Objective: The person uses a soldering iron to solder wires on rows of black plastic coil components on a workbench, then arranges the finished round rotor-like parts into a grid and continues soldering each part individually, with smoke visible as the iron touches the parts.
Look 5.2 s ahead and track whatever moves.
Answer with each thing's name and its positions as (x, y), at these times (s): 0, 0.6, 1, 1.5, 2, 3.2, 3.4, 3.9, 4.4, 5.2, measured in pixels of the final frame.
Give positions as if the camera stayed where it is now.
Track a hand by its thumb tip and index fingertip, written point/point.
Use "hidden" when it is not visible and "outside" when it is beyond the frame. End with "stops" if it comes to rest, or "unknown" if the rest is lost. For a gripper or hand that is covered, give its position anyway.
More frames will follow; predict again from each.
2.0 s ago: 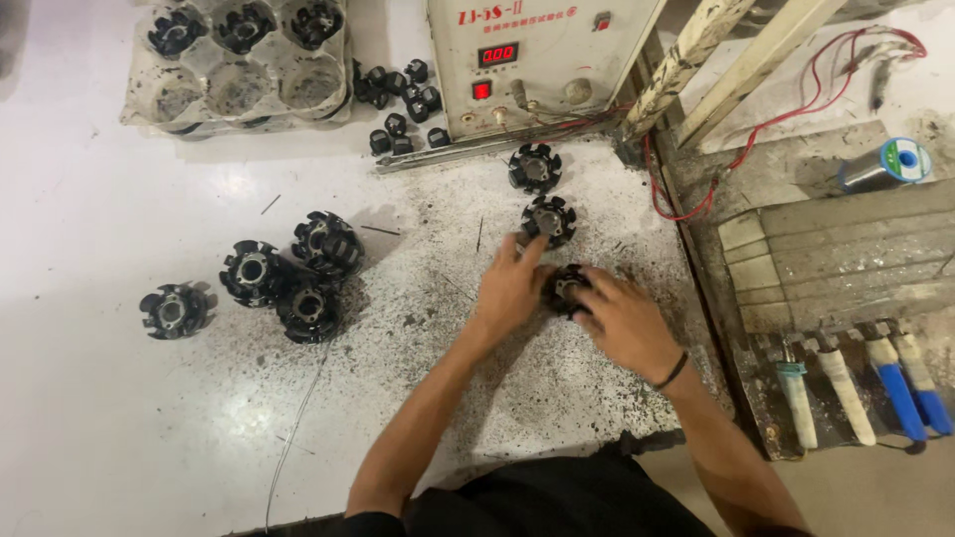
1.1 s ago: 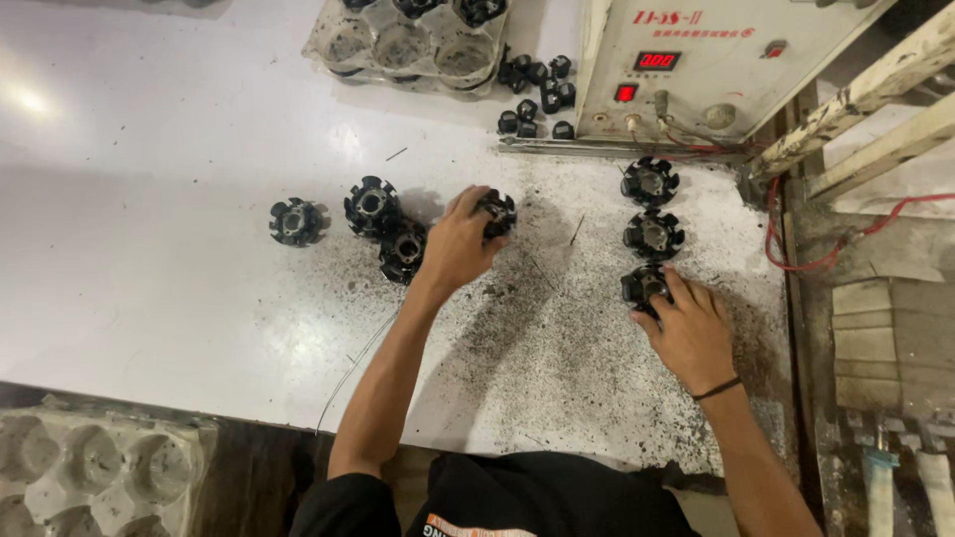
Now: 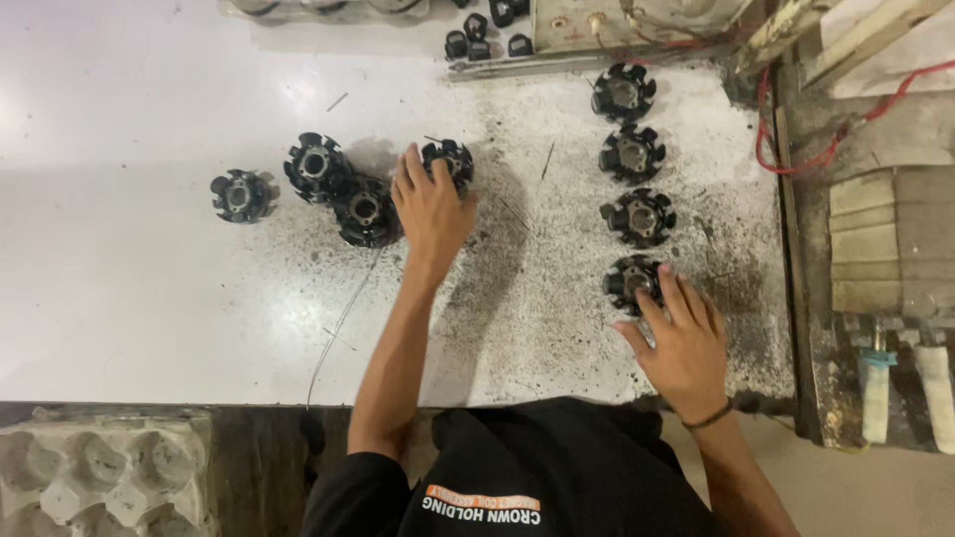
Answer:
black round coil stator: (445, 166) (642, 356) (646, 356) (657, 348) (650, 352) stops
black round coil stator: hidden (449, 178) (449, 178) (449, 178) (540, 235) (560, 98) stops
black round coil stator: (364, 210) (364, 210) (364, 210) (364, 210) (366, 207) (563, 162) stops
black round coil stator: hidden hidden hidden hidden hidden (375, 224) (375, 224) (482, 233) (567, 231) (562, 216)
black round coil stator: (313, 164) (313, 164) (313, 164) (313, 164) (313, 164) (313, 164) (313, 164) (313, 164) (313, 164) (363, 183)
left hand: (477, 190)/(446, 164) (619, 353)/(628, 309) (630, 319)/(635, 291) (520, 224)/(495, 187) (400, 236)/(370, 211) (569, 124)/(568, 97) (503, 147)/(489, 110) (499, 273)/(485, 247) (571, 193)/(572, 160) (401, 210)/(375, 193)
right hand: (618, 322)/(642, 291) (626, 395)/(643, 359) (631, 396)/(649, 370) (641, 379)/(666, 351) (542, 267)/(556, 236) (551, 193)/(576, 175) (557, 219)/(577, 179) (560, 196)/(578, 173) (552, 262)/(578, 239) (561, 254)/(580, 231)

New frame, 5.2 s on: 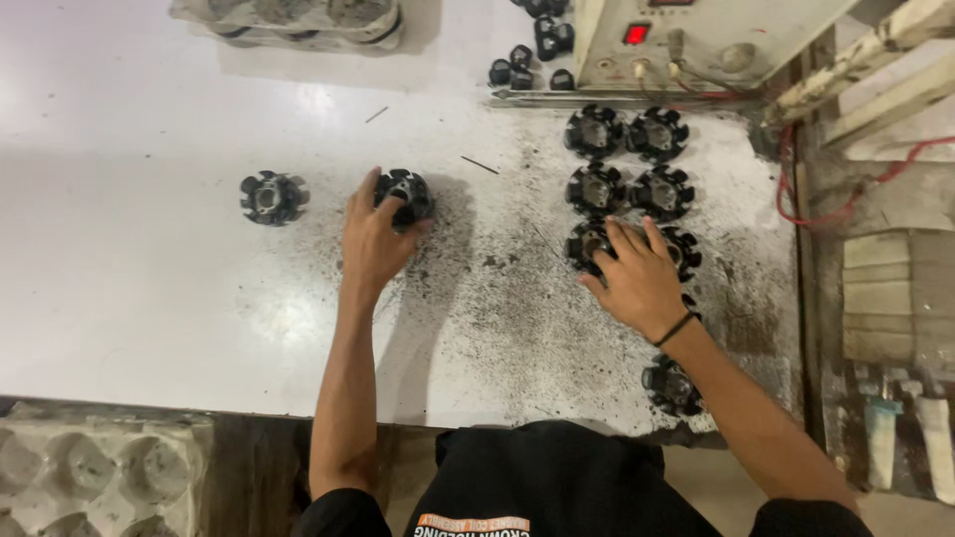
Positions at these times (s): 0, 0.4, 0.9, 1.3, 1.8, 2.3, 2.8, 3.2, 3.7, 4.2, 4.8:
black round coil stator: (400, 197) (588, 338) (595, 310) stops
black round coil stator: hidden (405, 197) (405, 197) (492, 276) (603, 379) (603, 371) stops
black round coil stator: hidden hidden hidden (410, 202) (410, 202) (469, 214) (510, 216) (515, 194) (524, 181) stops
black round coil stator: (269, 197) (269, 197) (269, 197) (269, 197) (269, 197) (269, 197) (310, 166) (519, 273) (530, 249) (527, 234) (527, 234)
black round coil stator: hidden hidden hidden hidden hidden (209, 256) (209, 256) (209, 256) (209, 256) (216, 258) (510, 313)
left hand: (427, 225)/(403, 206) (565, 367)/(587, 348) (529, 239)/(514, 200) (510, 305)/(498, 292) (581, 342)/(588, 314) (467, 228)/(460, 201) (343, 174)/(308, 153) (541, 310)/(521, 258) (527, 213)/(526, 187) (319, 200)/(281, 194) (496, 318)/(519, 303)
right hand: (582, 282)/(600, 261) (603, 312)/(594, 277) (582, 348)/(601, 315) (587, 334)/(603, 306) (583, 413)/(601, 388) (542, 277)/(533, 246) (505, 248)/(519, 211) (532, 227)/(529, 197) (519, 283)/(542, 258) (543, 284)/(562, 244) (549, 306)/(538, 276)

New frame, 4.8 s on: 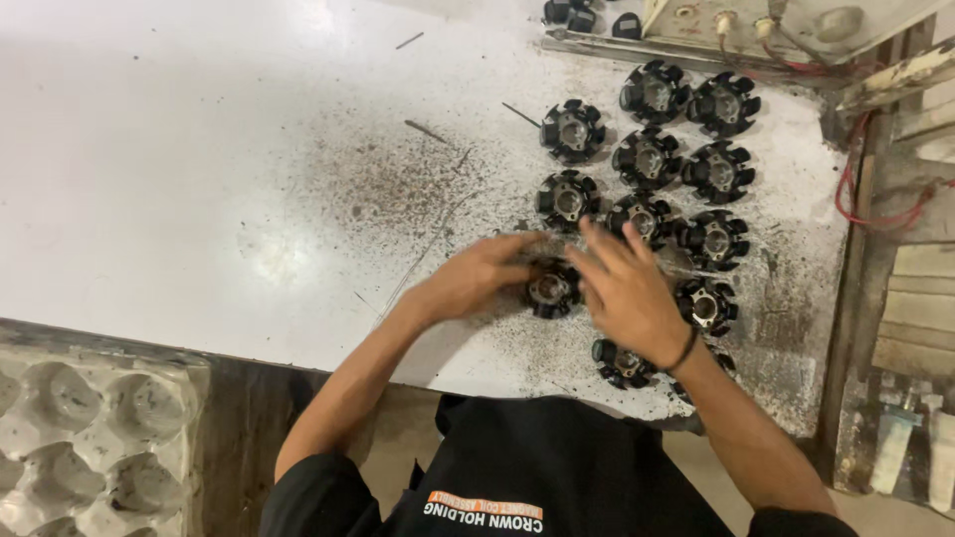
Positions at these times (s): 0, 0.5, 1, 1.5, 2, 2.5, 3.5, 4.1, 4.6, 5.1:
black round coil stator: (551, 288) (559, 278) (558, 270) stops
soldering iron with white handle and teal collar: (897, 430) (897, 430) (897, 430) (899, 433) (819, 490) (763, 405) (759, 496) (766, 477) (781, 426) (781, 394)
thin solder wire: (413, 265) (413, 265) (386, 321) (546, 367) hidden hidden (569, 379) (577, 377) hidden hidden
left hand: (518, 286)/(545, 273) (531, 218)/(532, 177) (483, 204)/(495, 198) (526, 307)/(538, 316) (715, 406)/(739, 411) (753, 426)/(776, 429) (645, 389)/(668, 376) (661, 394)/(679, 379) (648, 319)/(678, 302) (649, 349)/(671, 325)
right hand: (576, 279)/(569, 247) (541, 319)/(562, 286) (535, 305)/(556, 277) (878, 434)/(906, 430) (806, 492)/(834, 500) (726, 441)/(769, 399) (751, 493)/(751, 474) (757, 483)/(768, 457) (778, 431)/(774, 409) (770, 396)/(777, 374)

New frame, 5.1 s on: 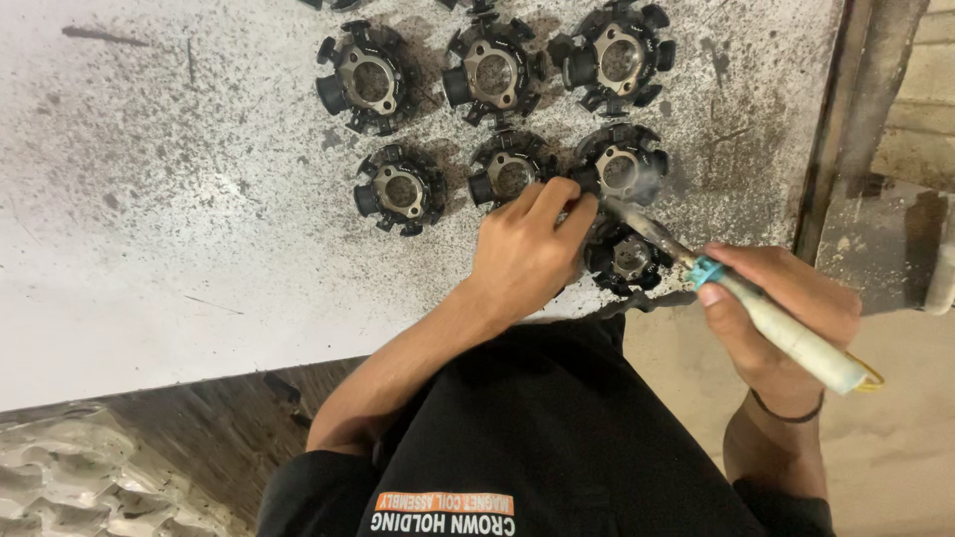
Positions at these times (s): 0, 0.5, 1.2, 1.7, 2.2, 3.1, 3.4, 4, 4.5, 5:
soldering iron with white handle and teal collar: (721, 282) (776, 241) (750, 172) (749, 124) (786, 29) outside outside outside outside outside
thin solder wire: hidden hidden (611, 121) hidden hidden (447, 314) (276, 391) (396, 284) (387, 290) (377, 295)
left hand: (567, 236)/(586, 202) (546, 223)/(579, 200) (559, 114)/(583, 90) (571, 102)/(590, 75) outside outside outside outside outside outside
right hand: (708, 284)/(721, 247) (781, 241)/(770, 210) (744, 174)/(747, 138) (734, 127)/(749, 95) (782, 44)/(806, 2) outside outside outside outside outside

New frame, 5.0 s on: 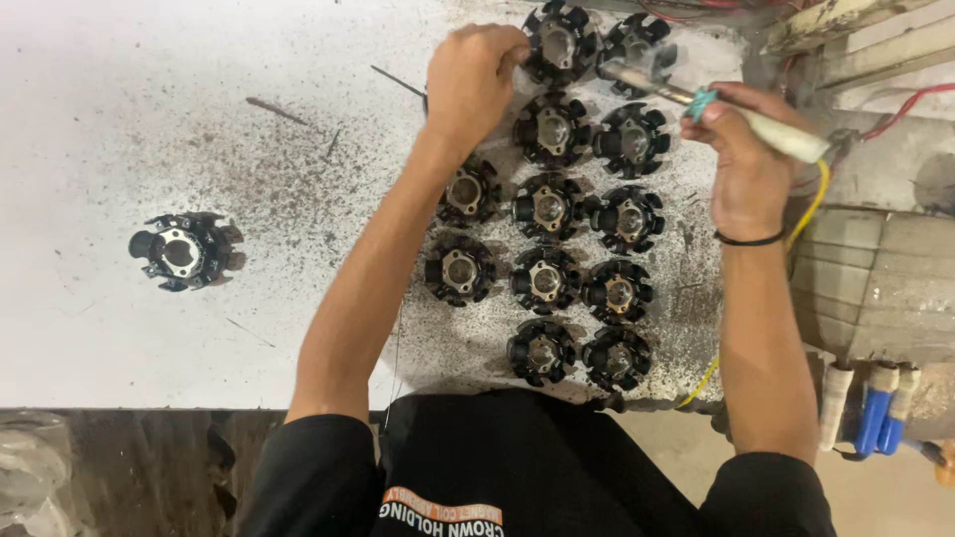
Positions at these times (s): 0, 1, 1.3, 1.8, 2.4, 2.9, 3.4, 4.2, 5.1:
soldering iron with white handle and teal collar: (715, 110) (652, 40) (704, 63) (650, 192) (647, 158) (684, 197) (638, 281) (641, 333) (614, 361)
thin solder wire: (397, 355) (406, 374) (399, 368) (396, 378) (399, 380) (383, 398) hidden hidden hidden
left hand: (513, 45)/(525, 39) (543, 60)/(543, 47) (517, 62)/(518, 64) (510, 150)/(526, 137) (530, 153)/(539, 140) (494, 165)/(508, 154) (510, 236)/(526, 219) (481, 275)/(498, 254) (514, 318)/(527, 294)
right hand: (723, 104)/(726, 82) (647, 33)/(656, 22) (693, 64)/(697, 50) (645, 191)/(651, 171) (643, 152)/(645, 138) (674, 196)/(674, 178) (627, 280)/(640, 261) (638, 324)/(645, 302) (601, 360)/(618, 334)

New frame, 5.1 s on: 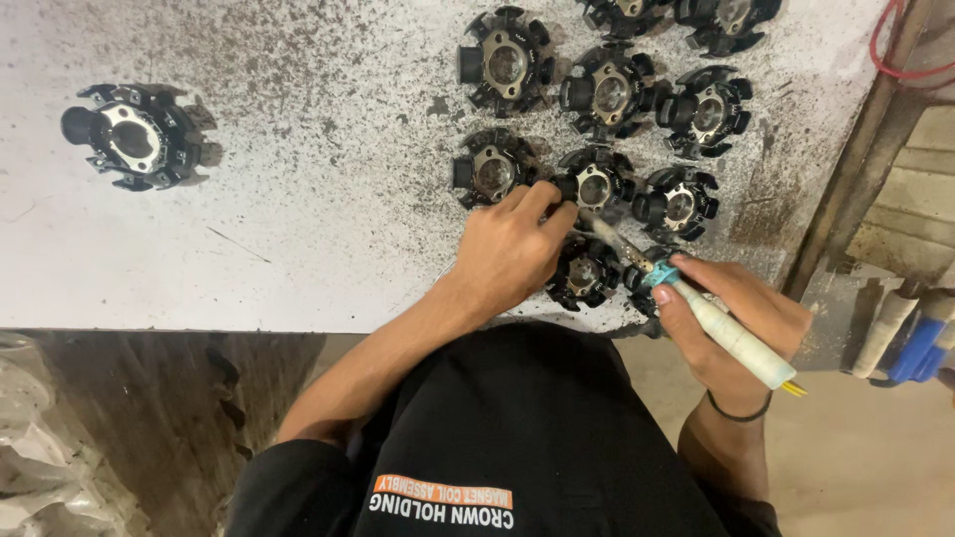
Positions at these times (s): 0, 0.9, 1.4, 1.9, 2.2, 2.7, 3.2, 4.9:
soldering iron with white handle and teal collar: (675, 286) (651, 385) (641, 388) (673, 322) (610, 282) (590, 263) (648, 236) (665, 6)
left hand: (549, 234)/(568, 207) (534, 302)/(551, 288) (546, 308)/(562, 288) (437, 197)/(458, 182) (432, 212)/(453, 184) (465, 213)/(476, 192) (430, 211)/(445, 188) outside
right hand: (660, 285)/(683, 255) (643, 383)/(657, 361) (631, 383)/(653, 363) (674, 328)/(677, 298) (596, 284)/(615, 254) (580, 260)/(600, 233) (634, 227)/(643, 200) (659, 6)/outside

